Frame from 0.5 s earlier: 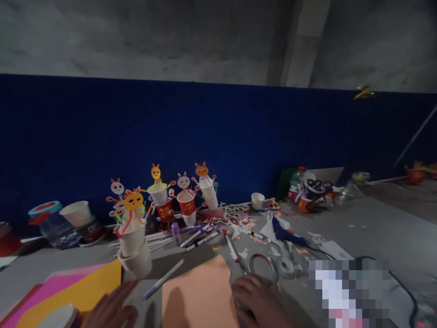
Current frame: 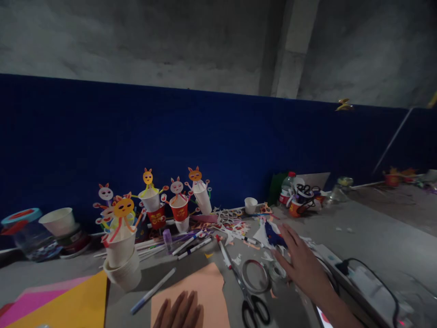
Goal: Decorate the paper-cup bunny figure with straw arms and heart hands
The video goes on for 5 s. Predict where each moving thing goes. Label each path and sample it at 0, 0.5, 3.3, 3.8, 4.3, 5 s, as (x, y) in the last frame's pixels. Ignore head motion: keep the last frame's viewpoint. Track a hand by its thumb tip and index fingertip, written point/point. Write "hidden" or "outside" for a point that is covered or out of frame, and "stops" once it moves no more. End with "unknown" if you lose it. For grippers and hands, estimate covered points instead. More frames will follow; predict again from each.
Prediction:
white paper-cup bunny with orange face and red-orange straw arms: (121, 245) (121, 245) (208, 301) (206, 302) stops
peach paper sheet: (193, 308) (193, 306) outside stops
right hand: (278, 246)/(276, 225) (246, 288)/(237, 277) (211, 299)/(200, 282) (212, 303)/(201, 280) (212, 307)/(201, 280) (212, 309)/(203, 282)

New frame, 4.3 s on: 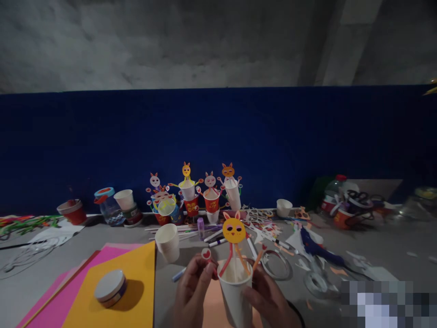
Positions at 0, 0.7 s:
left hand: (212, 264)/(213, 268) (222, 285)/(222, 262)

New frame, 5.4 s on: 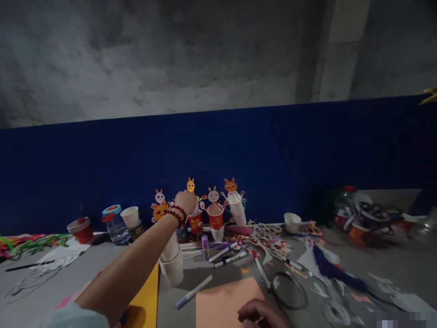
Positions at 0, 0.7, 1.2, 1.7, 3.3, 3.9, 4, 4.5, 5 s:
white paper-cup bunny with yellow face and yellow straw arms: (193, 204) (224, 253) (256, 322) outside outside outside outside (228, 327) (219, 324)
peach paper sheet: (227, 308) (227, 308) (227, 308) (227, 308) outside stops
left hand: (198, 206)/(197, 198) (212, 246)/(214, 265) outside/(201, 282) outside/(233, 297) unknown

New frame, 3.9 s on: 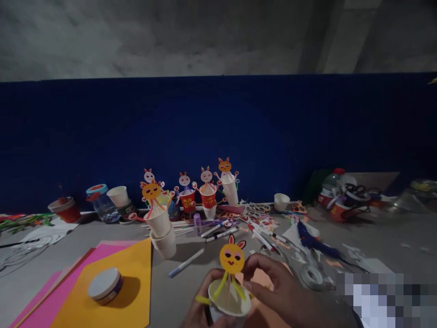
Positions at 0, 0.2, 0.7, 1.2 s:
white paper-cup bunny with yellow face and yellow straw arms: (229, 307) (225, 302) (216, 293) (208, 292)
left hand: (235, 314)/(227, 278) (231, 305)/(226, 277) (213, 285)/(209, 258) (208, 286)/(207, 255)
right hand: (245, 283)/(244, 280) (252, 278)/(248, 282) (271, 287)/(270, 287) (232, 319)/(227, 310)

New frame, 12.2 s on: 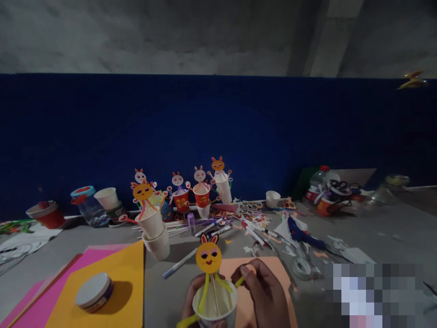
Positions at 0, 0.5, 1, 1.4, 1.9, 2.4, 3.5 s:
white paper-cup bunny with yellow face and yellow straw arms: (215, 309) (214, 299) (228, 291) (228, 293) (227, 293) (228, 294) (229, 286)
right hand: (242, 266)/(238, 280) (232, 311)/(221, 280) (233, 305)/(229, 274) (234, 309)/(231, 271) (234, 310)/(232, 274) (232, 313)/(234, 271) (236, 304)/(237, 266)

